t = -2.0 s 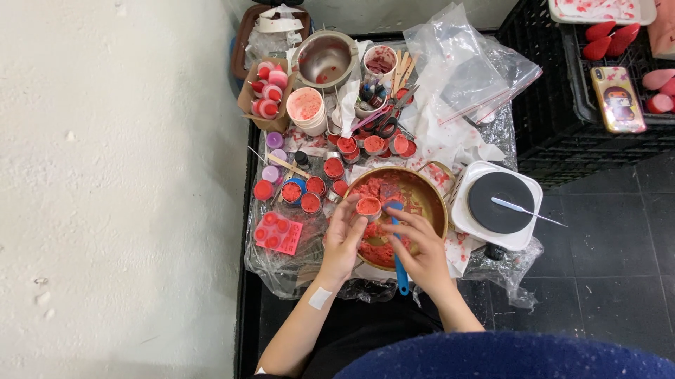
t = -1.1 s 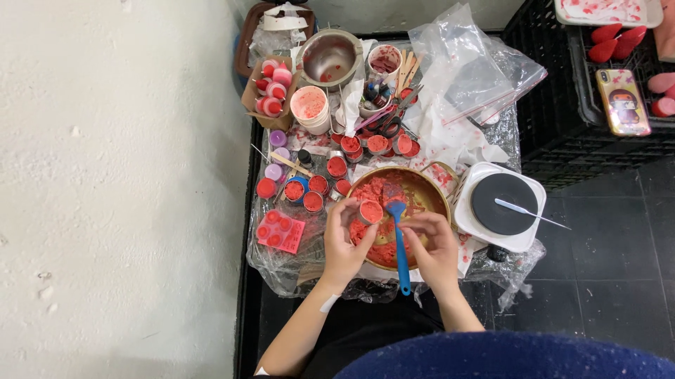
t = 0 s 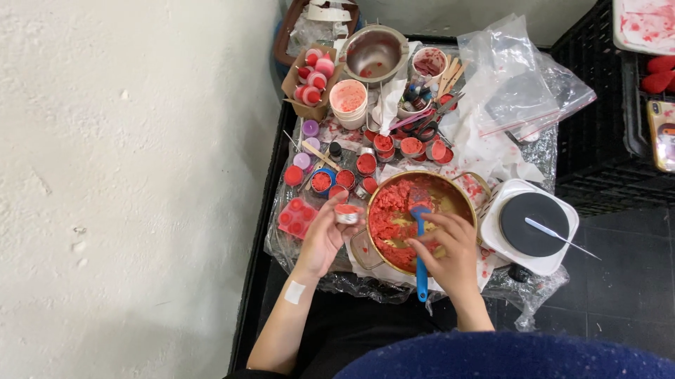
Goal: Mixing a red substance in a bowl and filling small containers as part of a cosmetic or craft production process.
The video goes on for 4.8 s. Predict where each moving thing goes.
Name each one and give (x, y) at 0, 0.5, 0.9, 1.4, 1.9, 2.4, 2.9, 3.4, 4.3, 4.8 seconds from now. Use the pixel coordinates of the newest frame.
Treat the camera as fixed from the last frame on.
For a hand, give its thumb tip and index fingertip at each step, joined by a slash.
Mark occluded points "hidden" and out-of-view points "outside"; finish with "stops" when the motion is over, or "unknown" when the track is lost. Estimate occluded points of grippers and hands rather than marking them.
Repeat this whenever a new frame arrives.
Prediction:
small round tin filled with red paste: (347, 214) (396, 228) (397, 221) (399, 216) (395, 222) (398, 221) (397, 216) (399, 221) (401, 224) (393, 221)
left hand: (331, 207)/(347, 194) (385, 237)/(385, 201) (390, 232)/(383, 199) (399, 231)/(386, 206) (398, 236)/(382, 199) (401, 235)/(385, 202) (398, 229)/(385, 205) (388, 228)/(395, 207) (391, 230)/(391, 216) (389, 234)/(379, 202)
right hand: (414, 241)/(419, 236) (415, 244)/(406, 220) (419, 247)/(409, 225) (427, 249)/(415, 228) (420, 235)/(424, 229) (417, 247)/(406, 221) (425, 248)/(417, 226) (421, 235)/(417, 220) (409, 246)/(417, 224) (421, 237)/(423, 238)

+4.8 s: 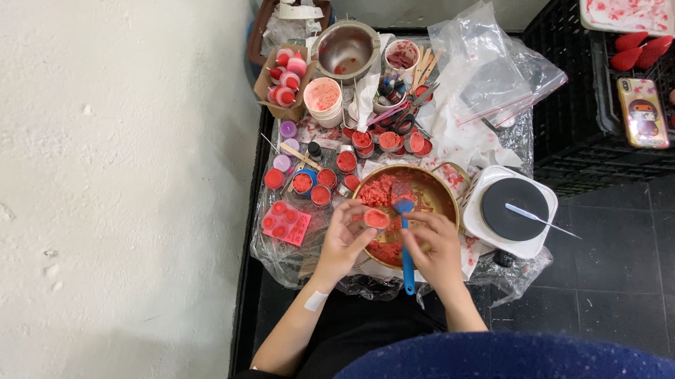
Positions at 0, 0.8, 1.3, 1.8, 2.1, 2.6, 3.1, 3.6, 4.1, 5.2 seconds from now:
small round tin filled with red paste: (377, 219) (371, 219) (371, 220) (378, 229) (341, 224) (333, 229) (337, 227) hidden hidden hidden
blue silicone spatula: (406, 247) (406, 247) (406, 247) (406, 247) (406, 247) (406, 247) (406, 247) (406, 247) (473, 238) (446, 216)
left hand: (373, 232)/(361, 201) (380, 229)/(360, 202) (381, 231)/(358, 201) (388, 243)/(363, 201) (355, 238)/(327, 202) (338, 244)/(325, 215) (335, 243)/(334, 223) (398, 181)/(401, 172) (502, 133)/(512, 128) (368, 222)/(356, 200)
right hand: (405, 233)/(407, 235) (397, 246)/(403, 217) (401, 233)/(403, 225) (395, 240)/(395, 231) (403, 233)/(401, 226) (399, 234)/(391, 223) (402, 239)/(400, 230) (417, 259)/(398, 252) (461, 256)/(459, 247) (460, 217)/(458, 212)

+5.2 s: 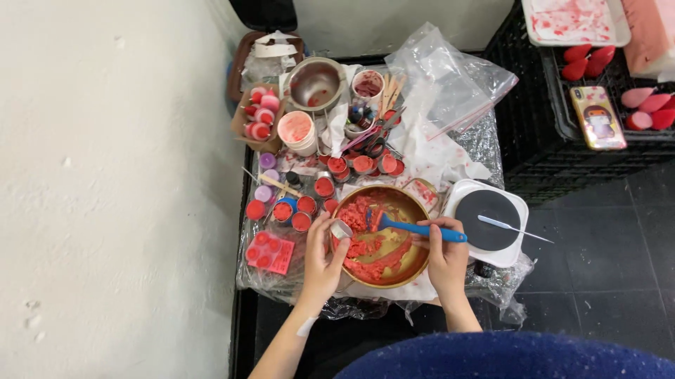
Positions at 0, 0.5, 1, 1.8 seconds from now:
blue silicone spatula: (418, 228) (405, 250) (409, 246) (455, 249)
small empty round tin: (341, 230) (330, 246) (331, 251) (369, 230)
left hand: (346, 240)/(333, 220) (332, 256)/(325, 235) (337, 261)/(327, 237) (377, 245)/(362, 218)
right hand: (434, 227)/(433, 222) (427, 248)/(422, 243) (436, 246)/(430, 240) (498, 267)/(488, 258)

